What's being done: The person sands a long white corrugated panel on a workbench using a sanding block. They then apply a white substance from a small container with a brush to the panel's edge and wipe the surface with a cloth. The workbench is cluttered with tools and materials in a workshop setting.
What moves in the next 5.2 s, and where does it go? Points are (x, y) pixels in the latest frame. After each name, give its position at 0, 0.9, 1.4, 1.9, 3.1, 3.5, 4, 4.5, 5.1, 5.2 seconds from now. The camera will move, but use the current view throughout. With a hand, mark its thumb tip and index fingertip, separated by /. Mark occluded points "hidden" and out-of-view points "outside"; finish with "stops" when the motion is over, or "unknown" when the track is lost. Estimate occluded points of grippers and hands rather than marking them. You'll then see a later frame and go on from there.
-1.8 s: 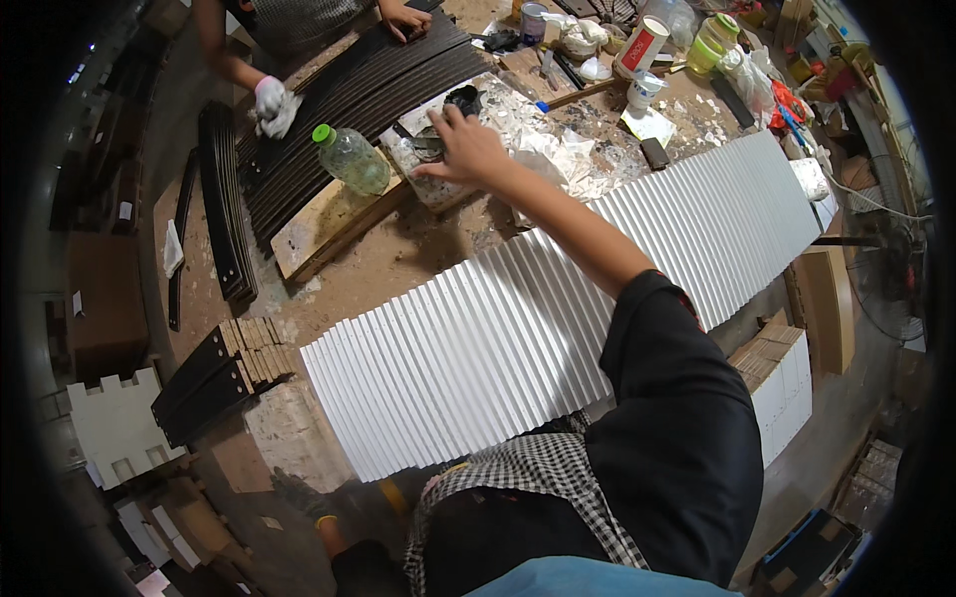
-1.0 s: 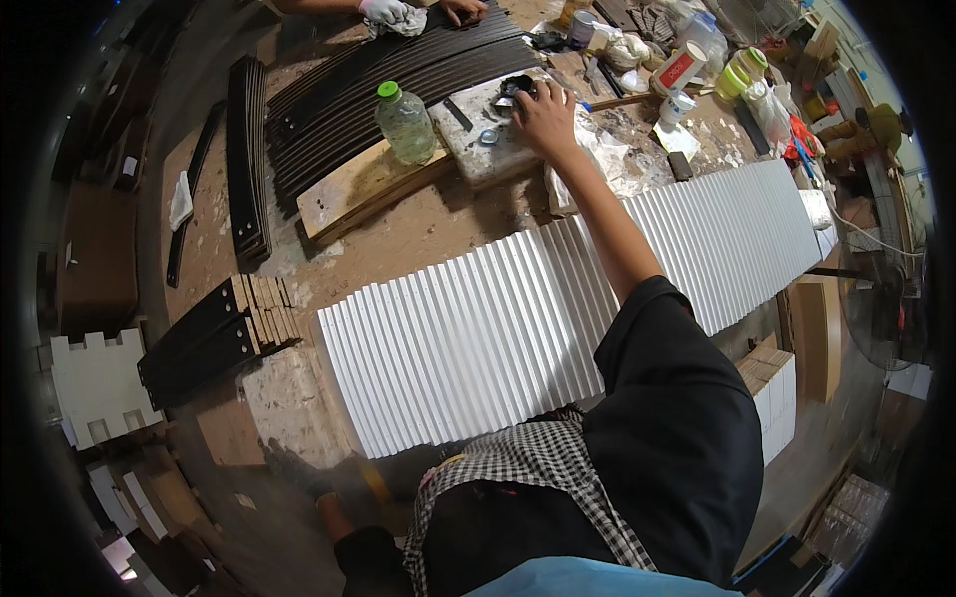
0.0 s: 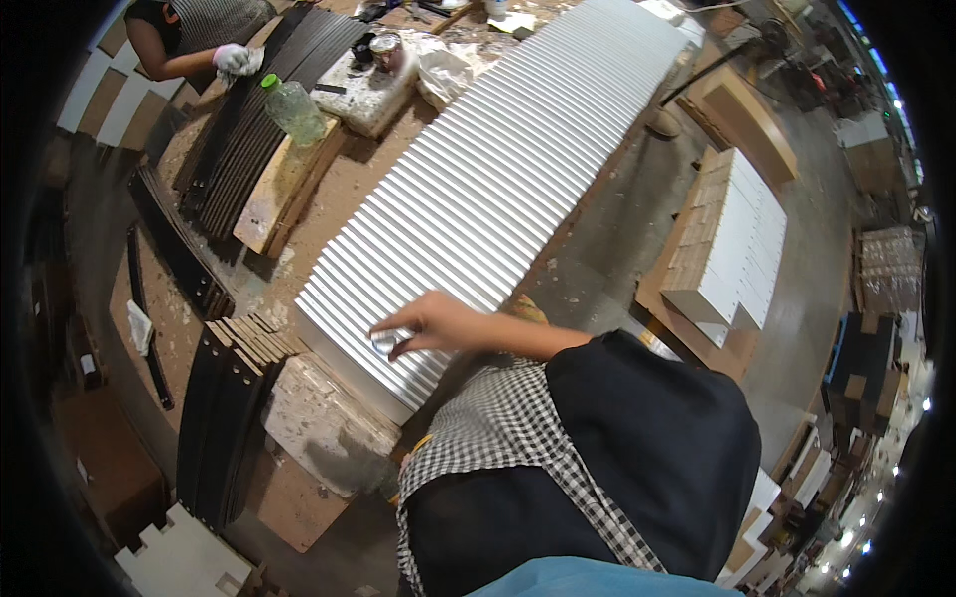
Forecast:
small blue cap of white filler: (384, 343) (384, 405) (388, 391) (388, 392) (399, 400) stops
left hand: (337, 441)/(317, 446) (375, 427)/(371, 384) (377, 412)/(378, 368) (376, 413)/(381, 370) (384, 416)/(392, 378) stops
right hand: (391, 362)/(366, 334) (431, 421)/(416, 418) (424, 413)/(408, 407) (431, 411)/(411, 408) (438, 417)/(419, 413) (430, 413)/(423, 406) (433, 419)/(425, 410) (431, 426)/(417, 422) (437, 419)/(419, 414) (437, 420)/(420, 415)

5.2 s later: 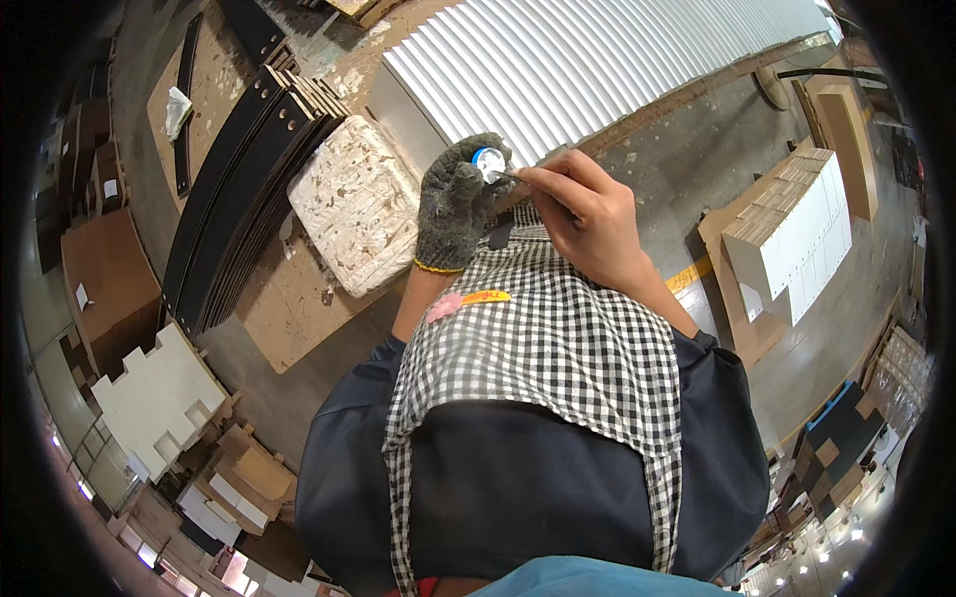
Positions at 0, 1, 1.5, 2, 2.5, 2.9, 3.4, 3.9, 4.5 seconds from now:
small blue cap of white filler: (488, 164) (373, 164) stops
small metal scraper blade: (509, 176) (625, 152) (525, 202) (518, 208) stops
left hand: (467, 168)/(489, 142) (349, 177)/(371, 148) (341, 182)/(360, 152) stops
right hand: (534, 191)/(522, 171) (629, 157)/(605, 152) (533, 209)/(529, 212) (526, 211)/(523, 222) stops

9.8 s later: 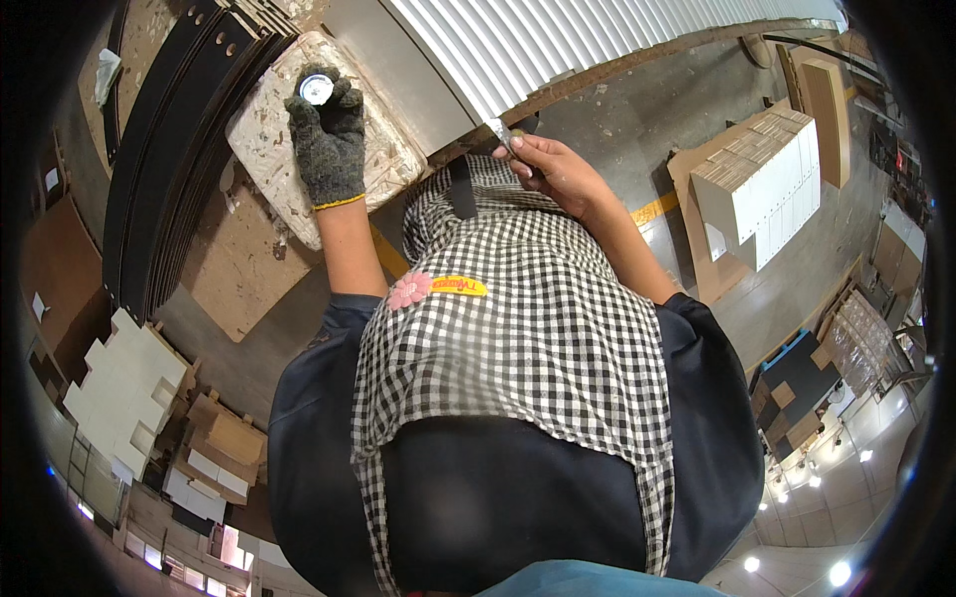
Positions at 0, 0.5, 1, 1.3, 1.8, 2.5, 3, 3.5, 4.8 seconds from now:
small metal scraper blade: (505, 136) (508, 132) (500, 138) (505, 132) (524, 124) (522, 124) (525, 125) (522, 124) (519, 118)
right hand: (513, 138)/(496, 156) (518, 141)/(501, 149) (508, 154)/(511, 144) (516, 151)/(514, 144) (532, 133)/(517, 143) (528, 131)/(515, 145) (528, 137)/(525, 123) (523, 136)/(520, 119) (523, 122)/(505, 139)

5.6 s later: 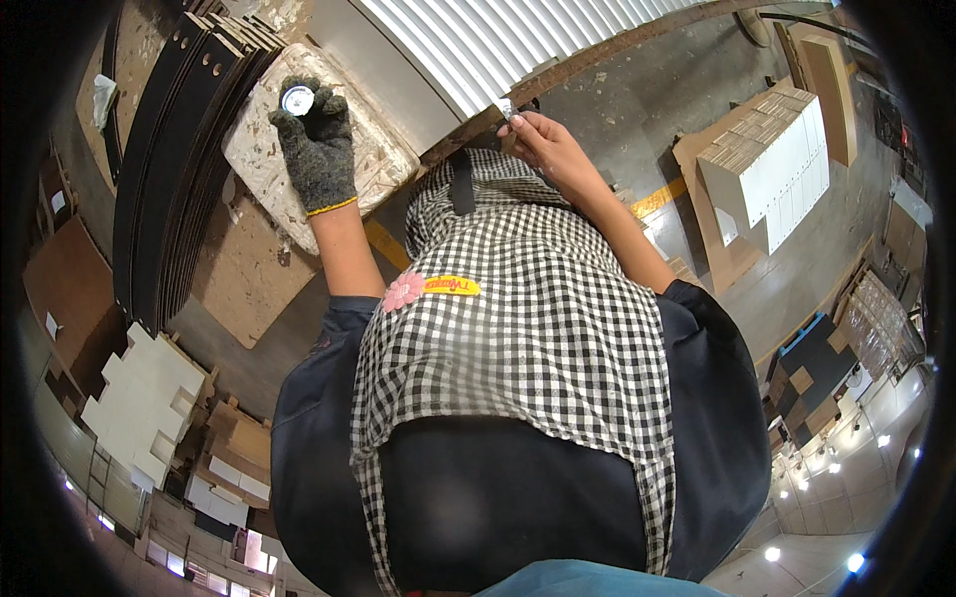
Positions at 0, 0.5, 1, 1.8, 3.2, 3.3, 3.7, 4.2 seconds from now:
small metal scraper blade: (508, 112) (518, 113) (510, 114) (551, 89) stops
right hand: (513, 118)/(499, 138) (523, 122)/(506, 135) (515, 125)/(506, 117) (551, 103)/(554, 89) (549, 93)/(552, 81) (548, 97)/(550, 87) (555, 87)/(529, 98) (552, 87)/(531, 100)

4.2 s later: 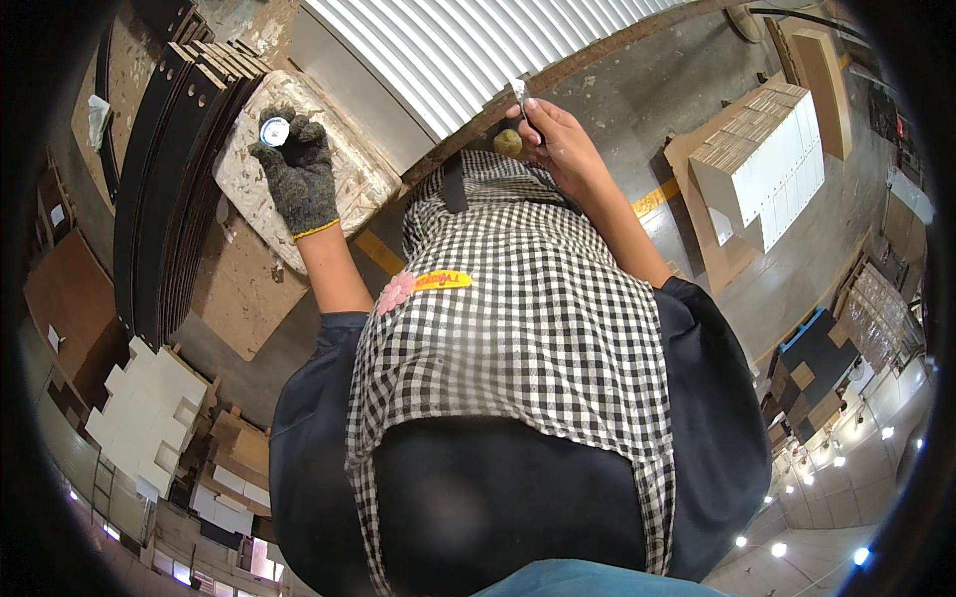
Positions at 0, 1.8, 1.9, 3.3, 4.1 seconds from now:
small metal scraper blade: (523, 99) (515, 101) (516, 101) (586, 60) (590, 66)
right hand: (528, 101)/(507, 115) (523, 106)/(521, 99) (523, 107)/(521, 99) (586, 68)/(586, 63) (594, 72)/(574, 71)

